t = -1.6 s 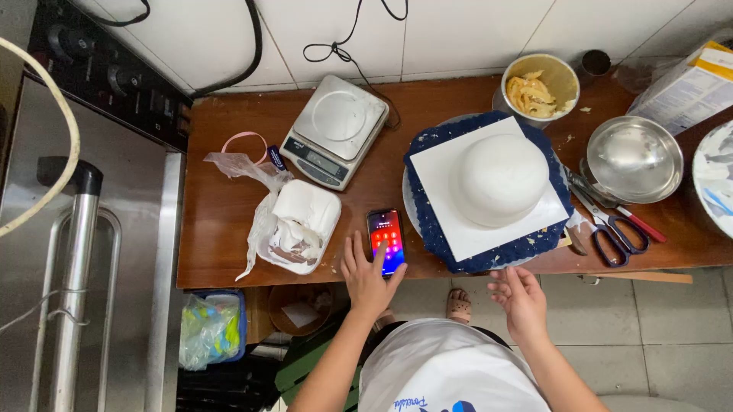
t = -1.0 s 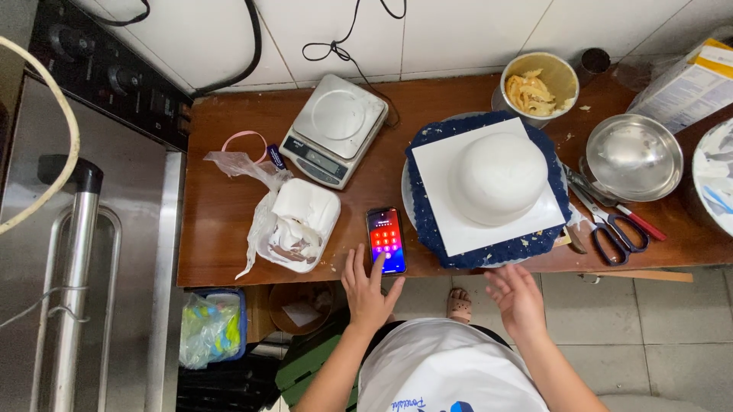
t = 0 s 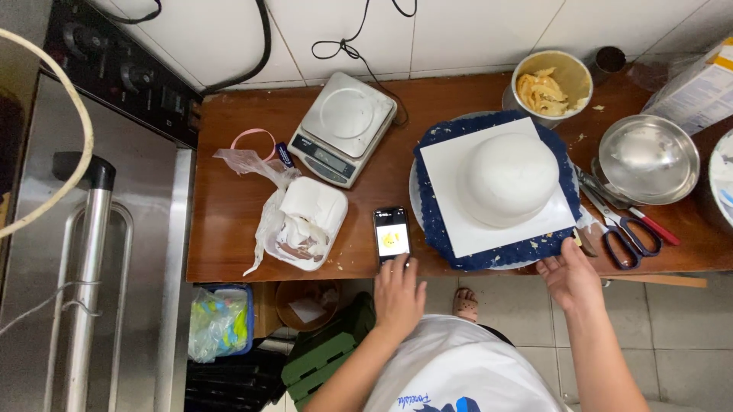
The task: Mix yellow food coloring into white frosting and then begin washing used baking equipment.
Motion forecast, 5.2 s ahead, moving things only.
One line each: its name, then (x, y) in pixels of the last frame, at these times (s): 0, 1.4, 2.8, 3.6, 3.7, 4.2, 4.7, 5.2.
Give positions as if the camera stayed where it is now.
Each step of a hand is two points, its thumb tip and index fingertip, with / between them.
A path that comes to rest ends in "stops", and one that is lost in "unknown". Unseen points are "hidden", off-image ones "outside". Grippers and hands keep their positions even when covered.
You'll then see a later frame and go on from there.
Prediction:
left hand: (423, 282)/(413, 259) (432, 279)/(417, 252) (430, 251)/(425, 248) (466, 284)/(466, 276) (442, 273)/(435, 257) (447, 260)/(446, 260) (459, 273)/(460, 267) (441, 257)/(440, 252)
right hand: (569, 239)/(556, 235) (545, 249)/(548, 253) (532, 254)/(560, 230) (477, 294)/(474, 273) (492, 289)/(503, 270) (506, 280)/(532, 254) (467, 293)/(480, 257) (511, 278)/(528, 252)

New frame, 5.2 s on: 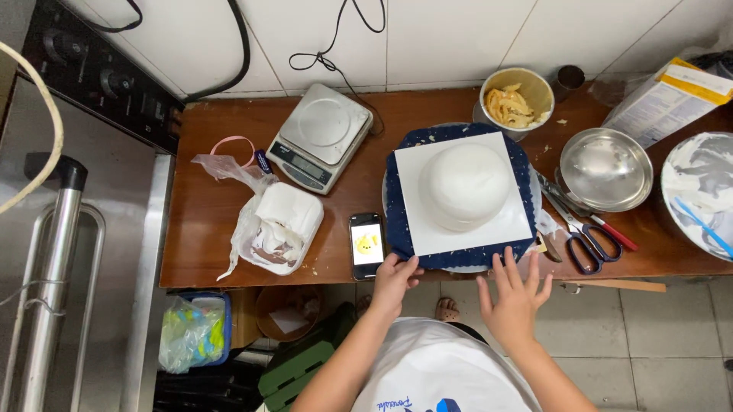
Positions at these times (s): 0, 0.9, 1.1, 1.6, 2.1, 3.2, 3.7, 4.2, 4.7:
cake turntable with blue cloth and white frosted cake: (462, 195) (451, 194) (453, 194) (446, 194) stops
small clear plastic scraper: (547, 223) (547, 223) (547, 223) (547, 223) (572, 217) (518, 197) (519, 198) (518, 204) (516, 207)
left hand: (414, 260)/(415, 256) (404, 256)/(403, 256) (398, 258)/(400, 262) (387, 264)/(392, 259) (381, 247)/(383, 245) (398, 258)/(404, 264) (389, 253)/(387, 249) (386, 254)/(382, 255) (394, 260)/(389, 261)
right hand: (480, 280)/(495, 256) (531, 266)/(539, 259) (535, 260)/(528, 240) (562, 238)/(566, 248) (578, 240)/(588, 234) (528, 219)/(531, 215) (525, 221)/(528, 217) (525, 227)/(528, 224) (521, 232)/(526, 228)

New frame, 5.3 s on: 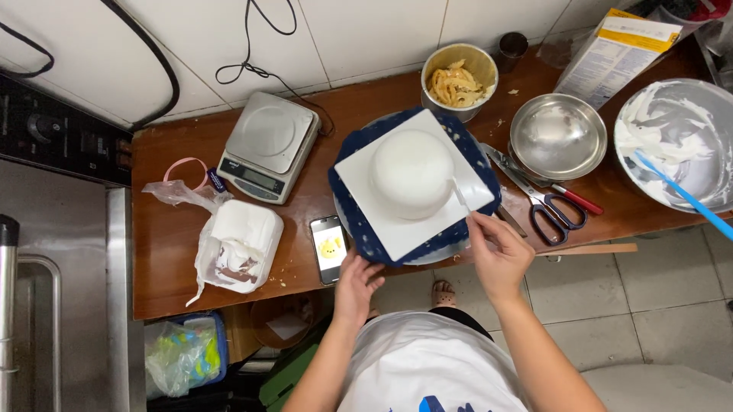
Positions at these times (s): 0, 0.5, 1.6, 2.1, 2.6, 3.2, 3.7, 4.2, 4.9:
small clear plastic scraper: (460, 195) (456, 198) (455, 205) (445, 222) (667, 193) (563, 222) (468, 191) (459, 194) (455, 202)
left hand: (357, 256)/(357, 251) (363, 259)/(357, 253) (368, 268)/(356, 256) (372, 269)/(361, 256) (377, 270)/(383, 258) (369, 265)/(378, 248) (365, 264)/(367, 247) (373, 269)/(374, 258) (380, 274)/(377, 257)
right hand: (472, 220)/(475, 214) (468, 223)/(472, 218) (465, 231)/(467, 226) (456, 245)/(462, 237) (670, 217)/(678, 198) (581, 244)/(585, 245) (483, 206)/(476, 209) (475, 208)/(469, 212) (469, 216)/(466, 220)

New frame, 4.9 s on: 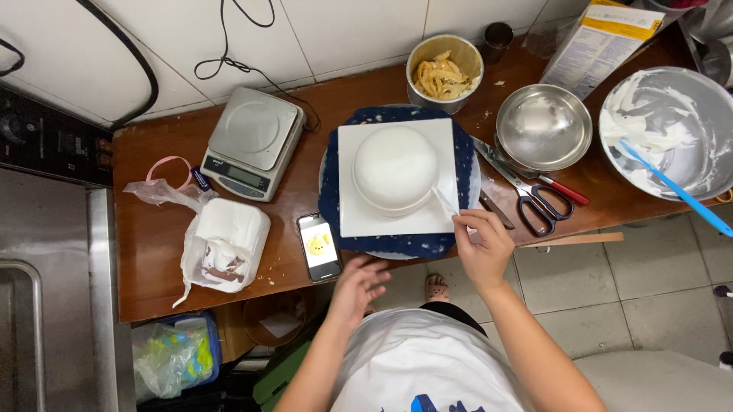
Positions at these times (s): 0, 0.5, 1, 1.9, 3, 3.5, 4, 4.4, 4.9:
small clear plastic scraper: (443, 201) (441, 202) (445, 204) (446, 204) (458, 191) (449, 198) (446, 198) (443, 201) (498, 209)
left hand: (370, 275)/(368, 258) (379, 283)/(384, 266) (372, 279)/(375, 265) (361, 271)/(351, 250) (327, 245)/(331, 231) (349, 261)/(353, 249) (353, 260)/(351, 243) (361, 268)/(361, 255) (363, 265)/(363, 251)
right hand: (457, 215)/(454, 219) (456, 217)/(453, 222) (462, 218)/(458, 222) (463, 218)/(459, 222) (475, 203)/(472, 205) (463, 213)/(460, 215) (462, 212)/(459, 215) (461, 215)/(456, 217) (512, 231)/(516, 233)

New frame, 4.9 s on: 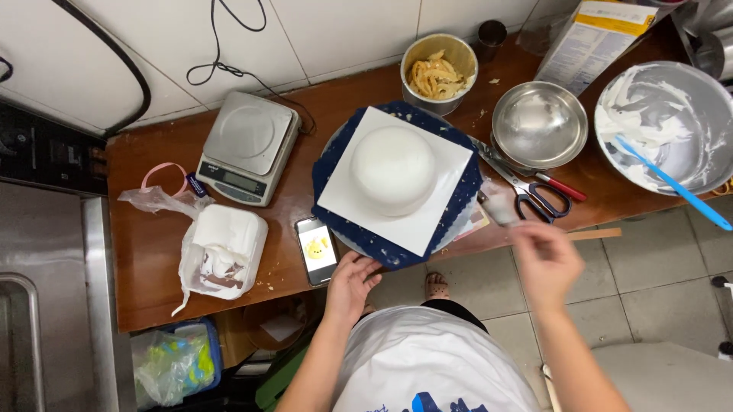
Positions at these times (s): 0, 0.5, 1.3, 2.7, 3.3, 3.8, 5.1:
small clear plastic scraper: (499, 207) (645, 176) (669, 178) (507, 222) (488, 227) (497, 214) (579, 189)
left hand: (364, 264)/(363, 251) (368, 269)/(377, 252) (372, 273)/(378, 254) (415, 282)/(403, 262) (360, 250)/(361, 251) (351, 246)/(353, 240) (367, 278)/(374, 269)
right hand: (514, 229)/(517, 230) (652, 195)/(651, 193) (690, 188)/(698, 190) (519, 230)/(528, 240) (501, 242)/(508, 249) (509, 228)/(515, 231) (589, 204)/(587, 211)

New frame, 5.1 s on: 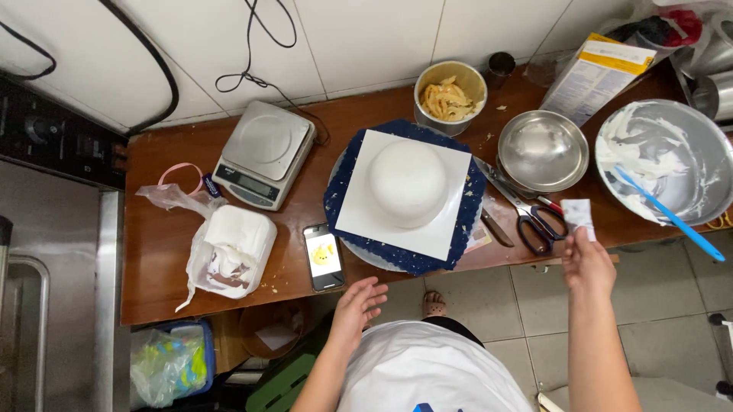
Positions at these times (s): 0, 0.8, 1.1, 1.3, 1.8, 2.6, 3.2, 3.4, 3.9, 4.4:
small clear plastic scraper: (577, 215) (482, 231) stops
blue spatula: (669, 213) (673, 193) (723, 181) outside outside outside outside outside outside outside
large metal bowl of white frosting: (663, 162) (663, 162) (663, 162) (663, 162) (663, 162) (675, 158) (713, 170) (723, 172) outside outside
left hand: (369, 289)/(376, 280) (449, 299)/(452, 292) (497, 273)/(500, 268) (532, 248)/(534, 245) (573, 193)/(571, 197) (593, 206)/(589, 206) (617, 222)/(612, 224) (624, 226)/(620, 226) (631, 226)/(626, 224) (640, 222)/(638, 221)
right hand: (586, 230)/(584, 237) (632, 253)/(672, 227) (703, 238)/(689, 231) outside outside outside/(725, 104) outside outside outside outside

